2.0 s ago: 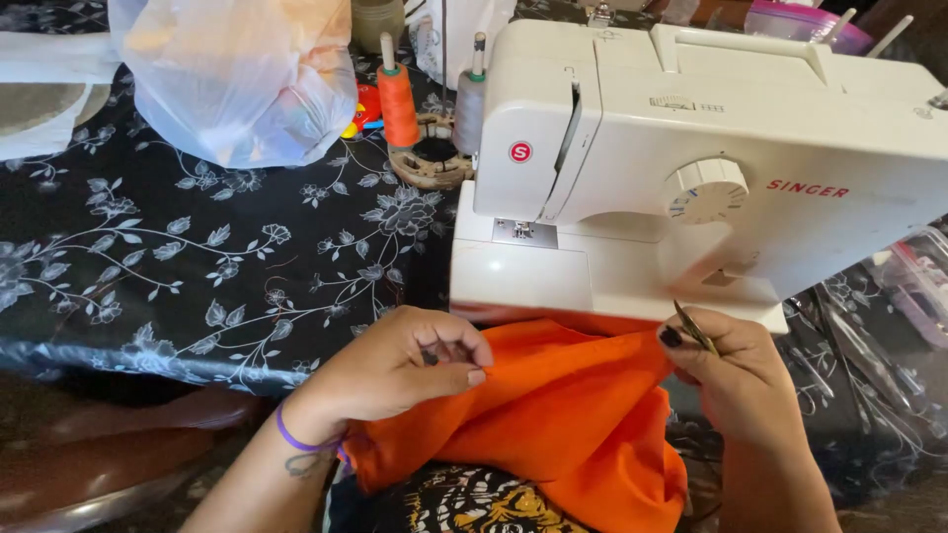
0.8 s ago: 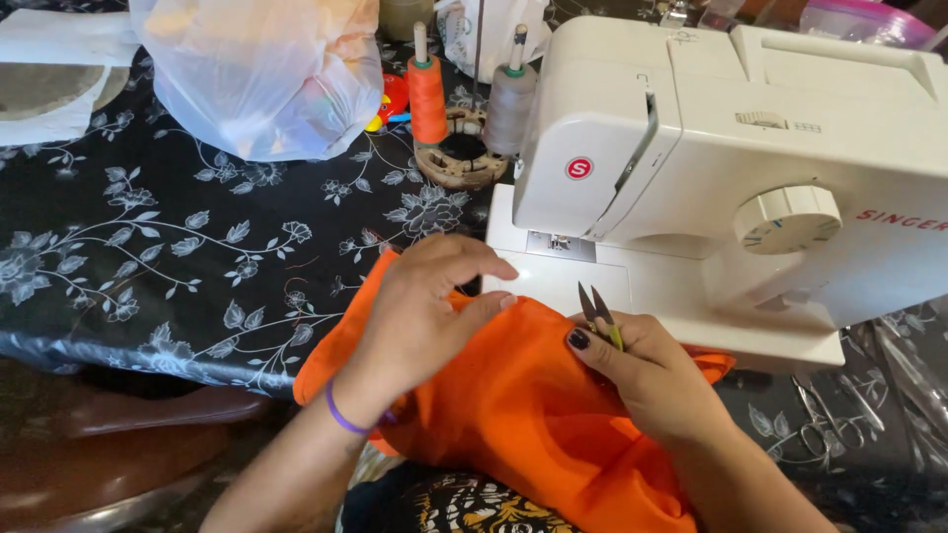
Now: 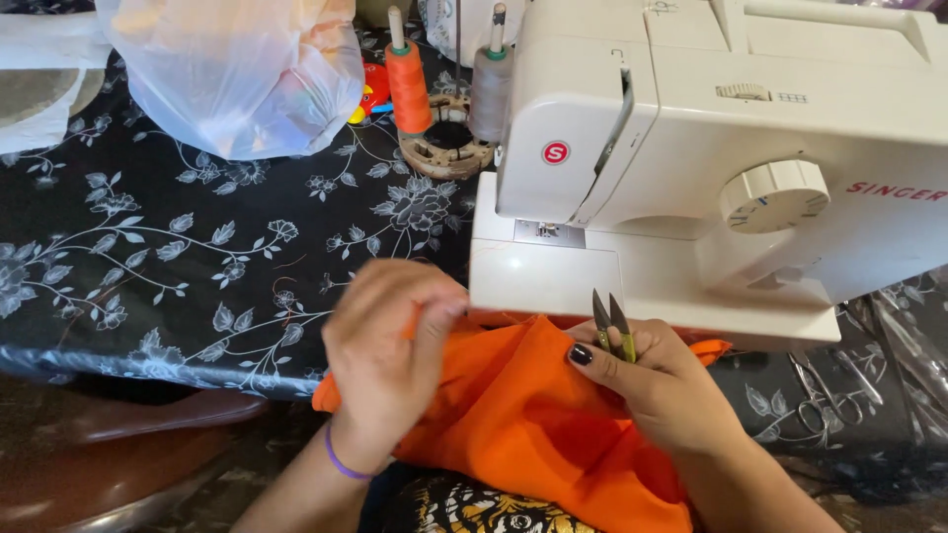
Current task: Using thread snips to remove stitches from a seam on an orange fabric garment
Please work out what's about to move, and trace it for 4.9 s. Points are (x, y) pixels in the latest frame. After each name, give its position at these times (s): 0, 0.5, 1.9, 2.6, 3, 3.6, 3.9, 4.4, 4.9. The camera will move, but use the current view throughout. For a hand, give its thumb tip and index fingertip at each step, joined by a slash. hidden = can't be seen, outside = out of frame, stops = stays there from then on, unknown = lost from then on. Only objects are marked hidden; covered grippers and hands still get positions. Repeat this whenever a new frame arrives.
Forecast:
orange fabric garment: (518, 407) (555, 428) (543, 377) (544, 428) (550, 429) (554, 428) (546, 420) (559, 429) (556, 416)
thread snips: (616, 329) (613, 337) (505, 491) (586, 373) (598, 369) (597, 367) (614, 380) (602, 368) (656, 348)
left hand: (456, 287)/(458, 301) (549, 352)/(545, 363) (519, 367)/(521, 322) (518, 378)/(538, 338) (524, 376)/(541, 330) (530, 377)/(542, 335) (522, 364)/(531, 320) (531, 382)/(547, 335) (531, 372)/(529, 318)
right hand: (575, 353)/(552, 360) (572, 360)/(547, 358) (525, 461)/(499, 410) (559, 385)/(555, 388) (553, 379)/(556, 375) (565, 380)/(562, 377) (570, 391)/(584, 399) (560, 367)/(560, 362) (610, 365)/(621, 371)

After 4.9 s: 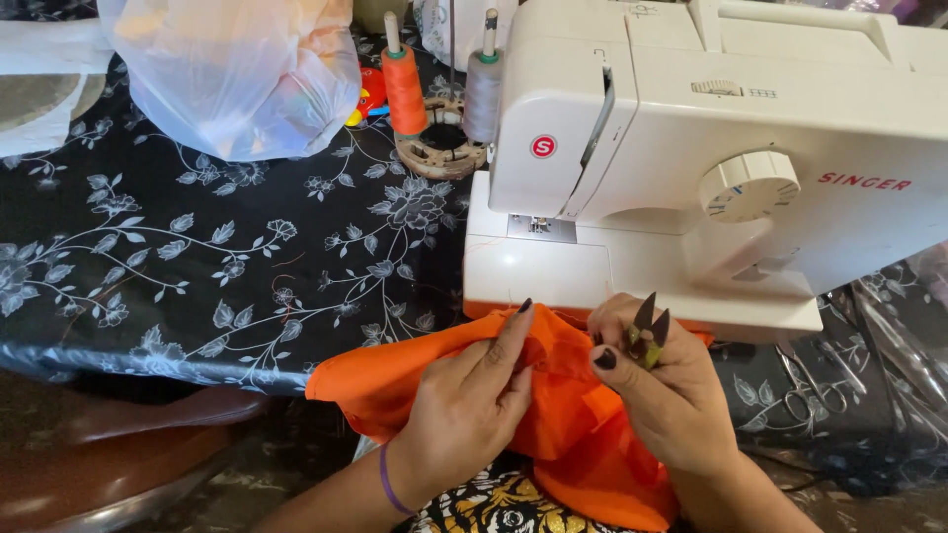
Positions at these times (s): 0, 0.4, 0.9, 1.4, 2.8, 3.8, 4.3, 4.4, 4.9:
orange fabric garment: (551, 403) (548, 404) (542, 395) (544, 418) (537, 421) (517, 398) (512, 406) (505, 401) (495, 399)
thread snips: (646, 335) (627, 328) (661, 358) (610, 402) hidden (777, 418) (588, 339) (590, 347) (615, 344)
left hand: (526, 362)/(524, 309) (517, 366)/(521, 350) (499, 348)/(524, 315) (524, 384)/(494, 401) (501, 378)/(498, 381) (364, 323)/(358, 325) (385, 332)/(387, 336) (372, 324)/(368, 326) (376, 296)/(385, 306)
right hand: (602, 353)/(612, 358) (587, 339)/(601, 353) (626, 364)/(638, 385) (624, 421)/(631, 414) (583, 395)/(580, 370) (719, 376)/(748, 438) (541, 332)/(550, 291) (559, 331)/(546, 319) (562, 345)/(568, 317)

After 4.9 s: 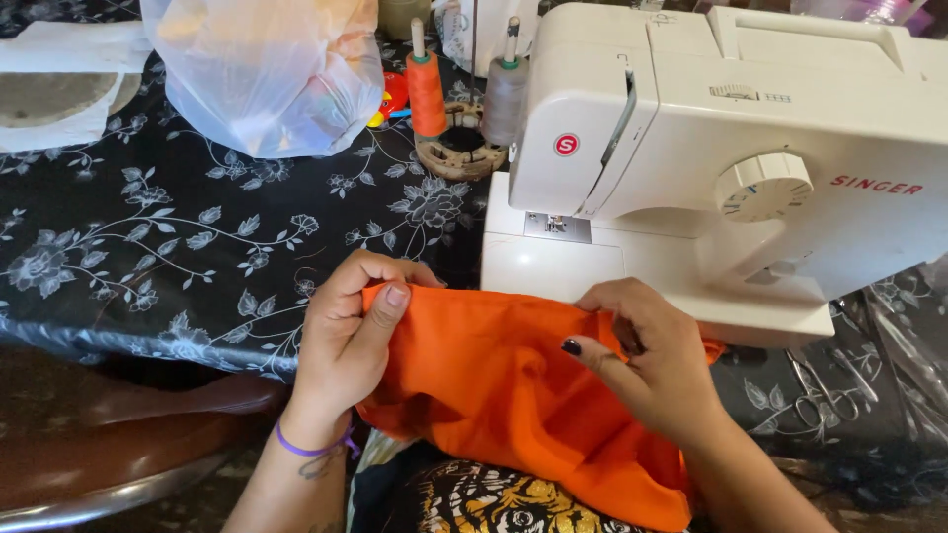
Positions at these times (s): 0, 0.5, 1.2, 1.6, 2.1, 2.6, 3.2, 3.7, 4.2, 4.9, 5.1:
orange fabric garment: (511, 388) (513, 397) (507, 401) (504, 402) (490, 382) (504, 410) (525, 396) (537, 395) (533, 399) (552, 405) (554, 408)
thread snips: (628, 341) (591, 363) (638, 371) (596, 371) (547, 353) (497, 335) (617, 346) (629, 336) (618, 343) (634, 337) (649, 328)
left hand: (401, 283)/(408, 294) (415, 315)/(429, 323) (427, 291)/(435, 299) (450, 293)/(456, 298) (340, 242)/(340, 250) (409, 291)/(415, 300) (426, 291)/(436, 307) (443, 294)/(451, 309) (444, 297)/(453, 315) (527, 340)/(517, 338) (565, 348)/(578, 347)
right hand: (576, 340)/(582, 313) (556, 314)/(551, 300) (608, 360)/(592, 386) (566, 349)/(563, 385) (588, 354)/(590, 366) (453, 346)/(442, 337) (576, 334)/(560, 333) (581, 325)/(572, 326) (571, 328)/(556, 330) (584, 336)/(576, 350) (592, 333)/(585, 347)

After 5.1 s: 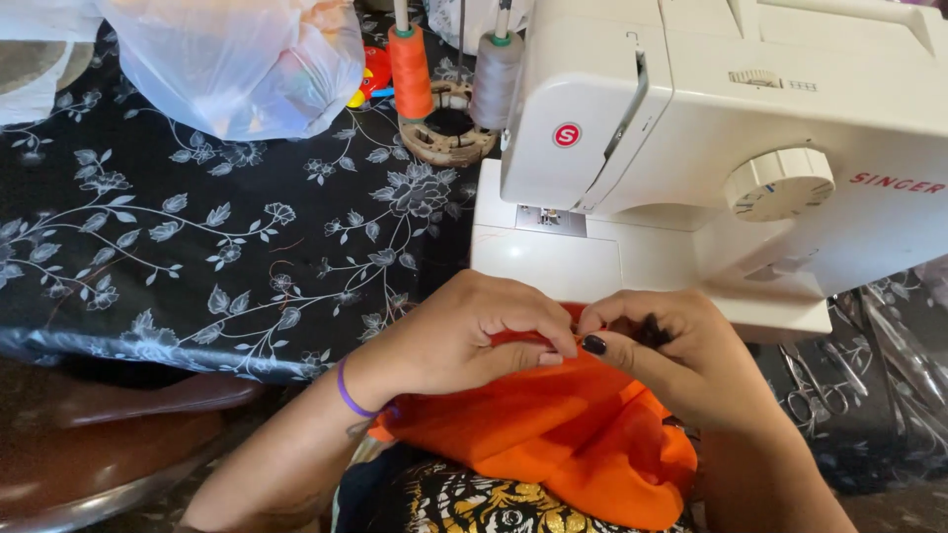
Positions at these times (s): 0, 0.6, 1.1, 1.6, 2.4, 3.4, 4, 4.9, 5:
orange fabric garment: (548, 417) (560, 393) (531, 420) (536, 422) (537, 424) (548, 434) stops
thread snips: (649, 332) (626, 362) (608, 386) (596, 381) (587, 380) (602, 388) (603, 384) (599, 391) (598, 391)
left hand: (560, 354)/(575, 355) (532, 322)/(558, 316) (524, 362)/(554, 343) (523, 365)/(565, 351) (535, 377)/(571, 356) (541, 393)/(582, 359) (545, 397)/(586, 365) stops
right hand: (589, 336)/(581, 349) outside/(514, 525) (602, 401)/(611, 363) (586, 397)/(594, 370) (584, 389)/(587, 379) (599, 404)/(601, 384) (601, 398)/(596, 385) (595, 403)/(598, 387) (594, 405)/(595, 387)

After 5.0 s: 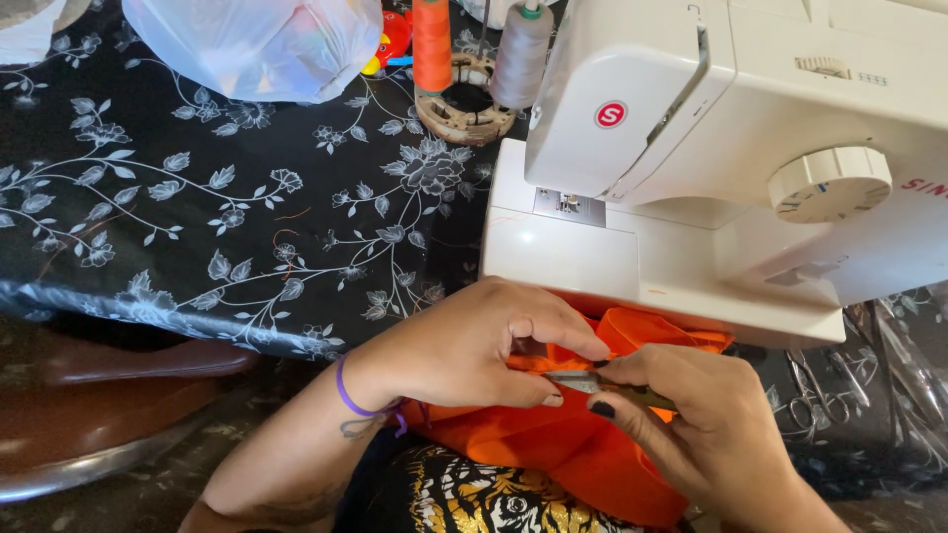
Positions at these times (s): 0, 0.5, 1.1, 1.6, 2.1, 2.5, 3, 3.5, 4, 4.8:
thread snips: (607, 385) (613, 387) (611, 387) (612, 387) (613, 387) (614, 388) (653, 389) (598, 372) (617, 361) (616, 403)
left hand: (548, 388)/(605, 357) (551, 390)/(607, 354) (548, 386)/(609, 357) (552, 391)/(610, 359) (550, 394)/(606, 359) (555, 401)/(607, 361) (554, 397)/(614, 351) (573, 398)/(603, 338) (573, 391)/(580, 345) (572, 375)/(584, 357)
right hand: (603, 399)/(604, 381) (612, 401)/(612, 382) (607, 400)/(609, 386) (611, 398)/(603, 392) (611, 392)/(592, 392) (612, 398)/(596, 394) (614, 424)/(618, 358) (595, 380)/(580, 384) (608, 365)/(596, 374) (637, 417)/(626, 415)

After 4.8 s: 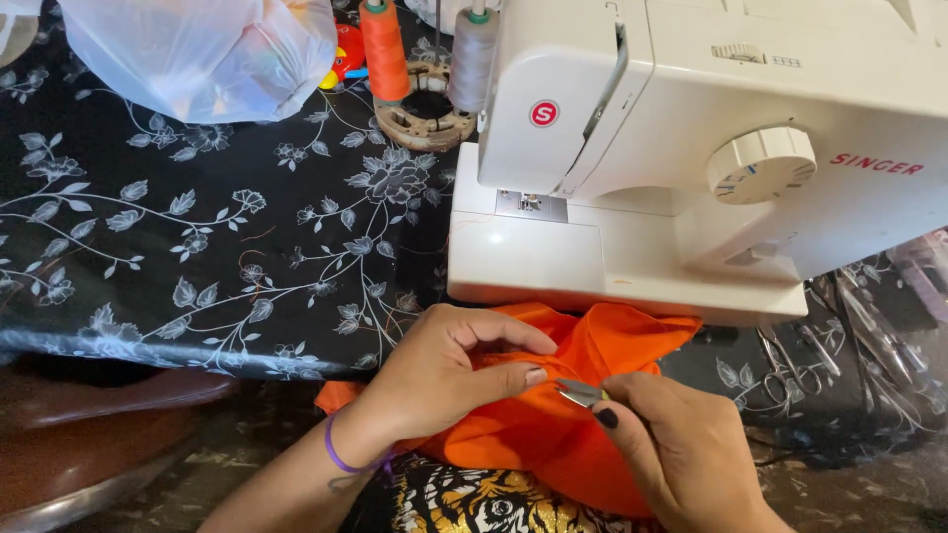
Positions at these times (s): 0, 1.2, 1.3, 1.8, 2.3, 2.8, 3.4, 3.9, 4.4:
orange fabric garment: (536, 415) (540, 417) (541, 417) (541, 418) (544, 419) (550, 426) stops
thread snips: (590, 395) (591, 385) (587, 385) (590, 390) (609, 390) (588, 389) stops
left hand: (541, 372)/(553, 353) (554, 378)/(563, 366) (555, 378)/(563, 372) (552, 383)/(564, 364) (550, 389)/(562, 340) (555, 398)/(572, 373) (558, 401)/(576, 369) (559, 398)/(576, 374) (559, 402)/(578, 378)
right hand: (609, 408)/(601, 407) (612, 391)/(597, 406) (612, 387)/(595, 406) (613, 390)/(605, 422) (628, 384)/(619, 429) (613, 388)/(621, 438) (615, 378)/(638, 426) (611, 390)/(614, 420) (612, 392)/(611, 417)

